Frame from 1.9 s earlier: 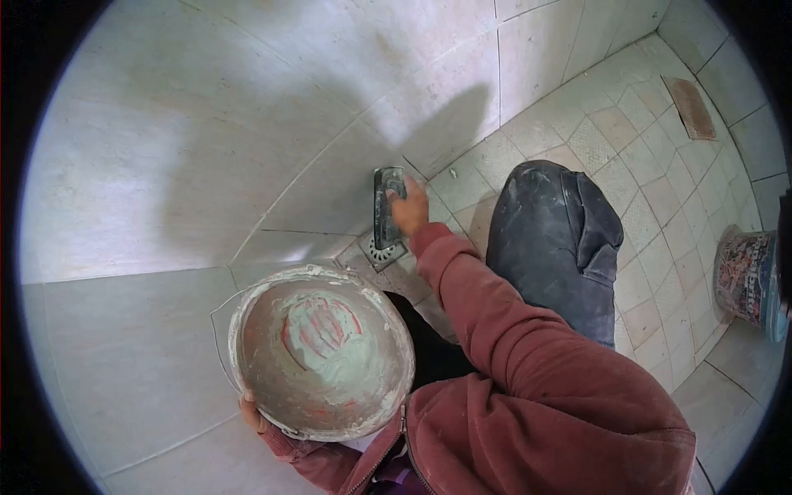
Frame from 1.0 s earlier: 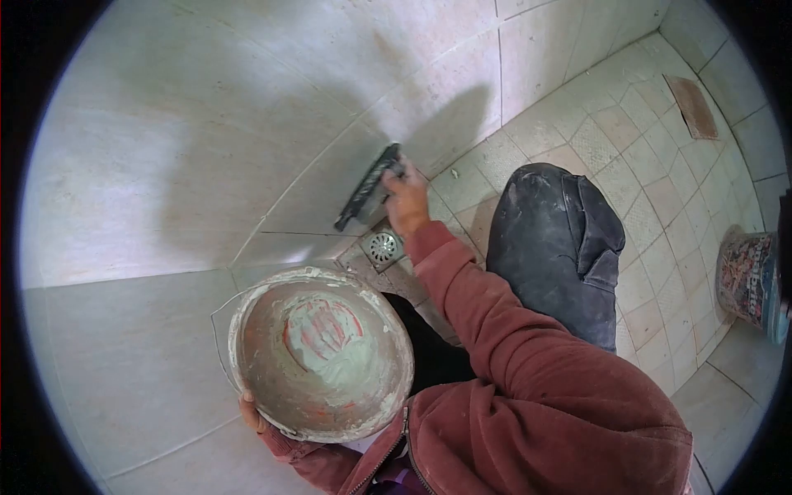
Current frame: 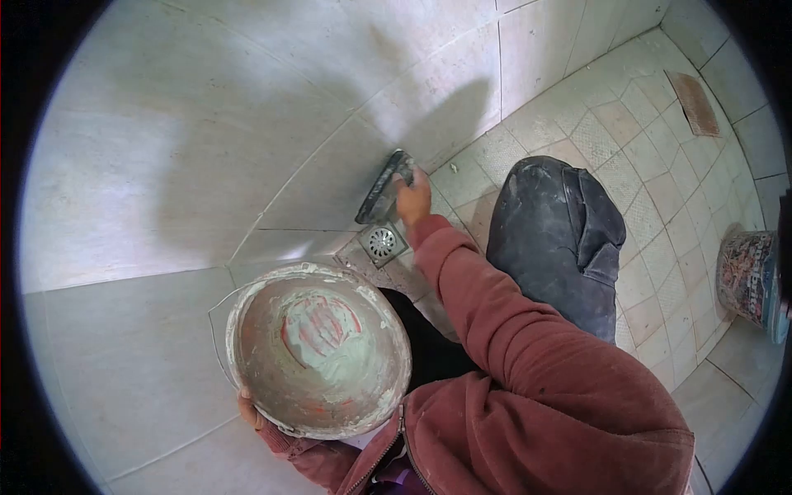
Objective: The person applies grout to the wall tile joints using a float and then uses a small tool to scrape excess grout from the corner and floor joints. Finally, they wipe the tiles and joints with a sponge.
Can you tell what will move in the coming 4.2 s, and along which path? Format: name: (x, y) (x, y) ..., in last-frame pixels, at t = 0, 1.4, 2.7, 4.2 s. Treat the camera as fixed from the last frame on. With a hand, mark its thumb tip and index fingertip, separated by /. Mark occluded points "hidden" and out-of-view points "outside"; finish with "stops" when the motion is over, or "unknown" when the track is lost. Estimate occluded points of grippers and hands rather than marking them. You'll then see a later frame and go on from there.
black grout float: (382, 188) (337, 188) (414, 210) (405, 208)
small open grout bucket: (318, 350) (321, 349) (319, 347) (312, 368)
right hand: (392, 183)/(404, 168) (339, 173)/(329, 142) (425, 210)/(426, 205) (410, 197)/(416, 185)

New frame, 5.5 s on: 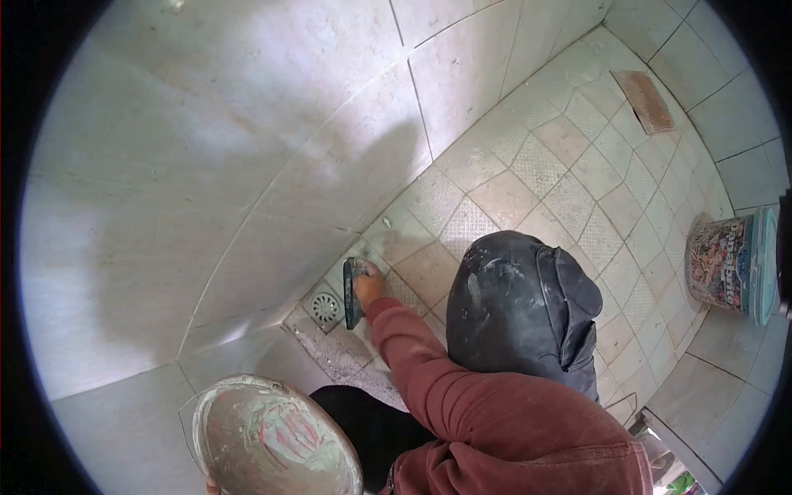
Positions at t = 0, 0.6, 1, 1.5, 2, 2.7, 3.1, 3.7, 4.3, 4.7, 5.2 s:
black grout float: (353, 291) (352, 294) (353, 296) (359, 292) (276, 282) (455, 152) (485, 112) (427, 266) (385, 333) (401, 330) (430, 326)
small open grout bucket: (277, 443) (273, 430) (275, 426) (265, 413) (267, 377) (361, 324) (359, 320) (338, 332) (335, 321) (338, 317) (354, 292)
left hand: (207, 445)/(213, 424) (211, 410)/(220, 387) (212, 398)/(221, 375) (216, 382)/(229, 357) (234, 347)/(255, 319) (283, 322)/(311, 301) (287, 332)/(313, 307) (259, 328)/(284, 303) (259, 339)/(280, 310) (263, 336)/(279, 310) (242, 321)/(250, 293)
right hand: (360, 277)/(363, 261) (362, 279)/(365, 265) (361, 283)/(358, 268) (367, 277)/(367, 264) (291, 258)/(262, 231) (431, 148)/(396, 113) (433, 113)/(403, 76) (349, 230)/(302, 208) (350, 314)/(339, 303) (373, 314)/(359, 301) (386, 268)/(386, 241)

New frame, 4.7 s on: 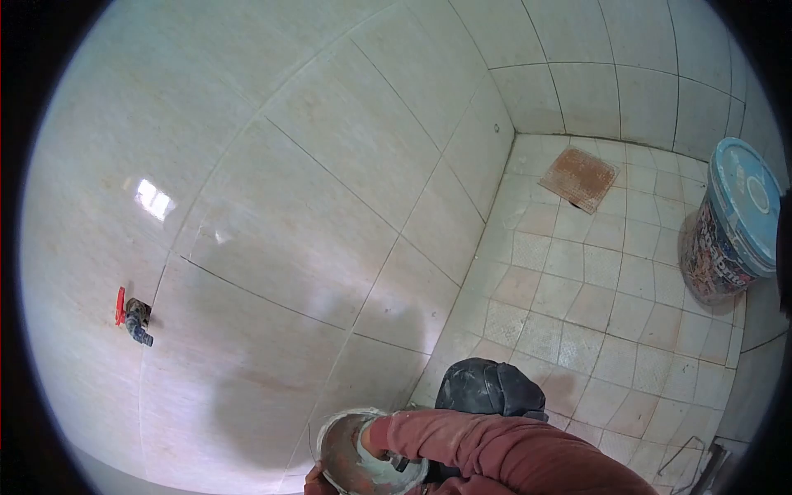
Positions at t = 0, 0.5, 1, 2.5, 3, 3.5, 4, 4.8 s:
black grout float: (396, 459) (408, 454) (427, 420) (633, 357) stops
small open grout bucket: (369, 458) (375, 444) (413, 366) (641, 337) stops
left hand: (317, 461)/(329, 452) (307, 454)/(312, 444) (286, 455)/(288, 443) unknown
right hand: (383, 453)/(377, 447) (372, 427)/(373, 414) (454, 335)/(453, 323) unknown

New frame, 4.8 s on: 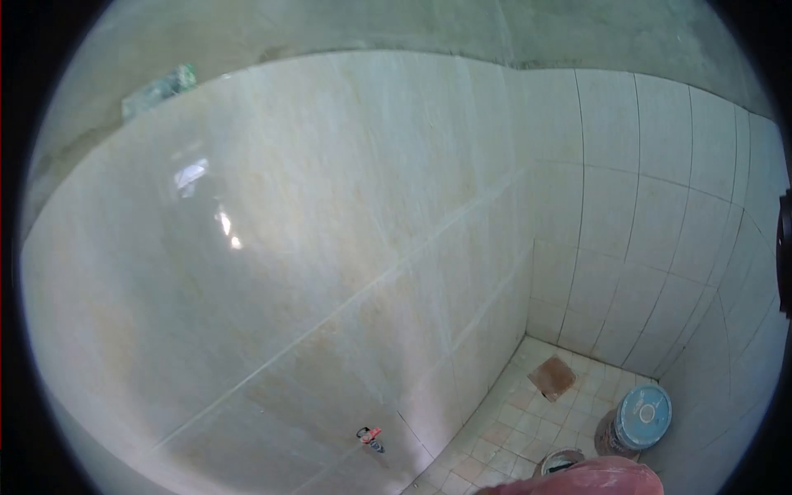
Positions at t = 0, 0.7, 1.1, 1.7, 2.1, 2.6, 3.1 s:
small flat metal scraper: (158, 92) (204, 83) (220, 64) outside outside outside outside
left hand: outside/(389, 485) outside outside outside outside outside outside
right hand: outside/(468, 493) (136, 104)/(190, 43) (145, 81)/(190, 41) outside outside outside outside

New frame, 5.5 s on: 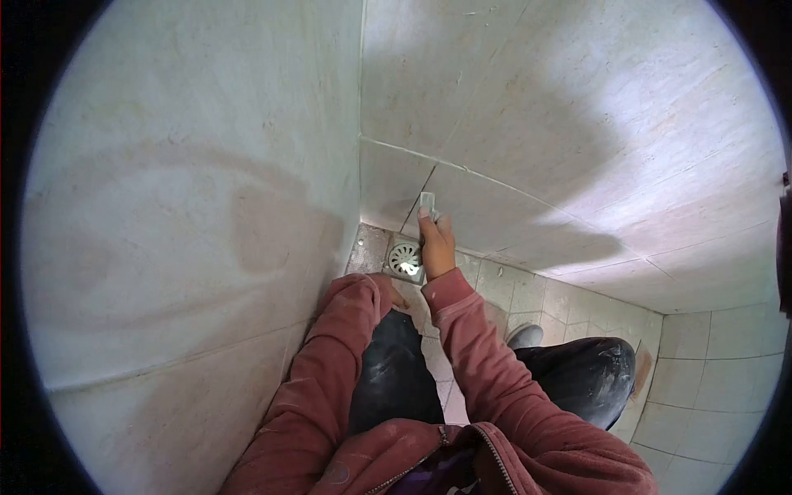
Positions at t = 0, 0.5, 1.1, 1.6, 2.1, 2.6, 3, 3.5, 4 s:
small flat metal scraper: (427, 205) (439, 185) (433, 201) (441, 182) (446, 194) (464, 185) (454, 185) (451, 187) (457, 180)
right hand: (422, 212)/(417, 219) (431, 194)/(442, 190) (430, 214)/(442, 203) (436, 202)/(441, 185) (437, 205)/(443, 197) (459, 185)/(461, 180) (447, 183)/(449, 180) stops

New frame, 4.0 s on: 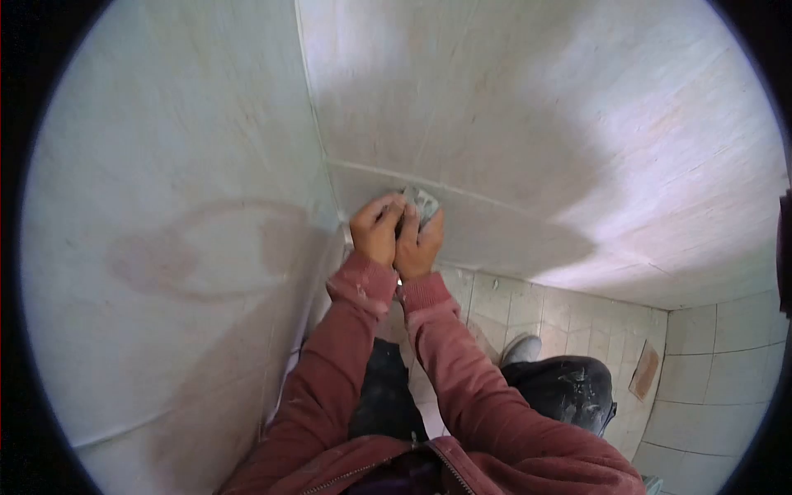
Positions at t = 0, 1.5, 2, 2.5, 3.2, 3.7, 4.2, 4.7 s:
small flat metal scraper: (421, 205) (415, 213) (417, 204) (421, 200) (421, 251) (424, 251) (405, 230) (392, 248)
left hand: (398, 208)/(398, 205) (400, 210)/(400, 205) (397, 199)/(400, 198) (402, 201)/(405, 200) (414, 201)/(402, 185) (391, 208)/(387, 205) (365, 237)/(364, 239) (375, 246)/(375, 250)
right hand: (412, 212)/(416, 207) (407, 213)/(414, 208) (410, 207)/(415, 200) (414, 209)/(419, 202) (415, 254)/(419, 249) (419, 254)/(418, 251) (405, 240)/(410, 227) (385, 252)/(383, 246)

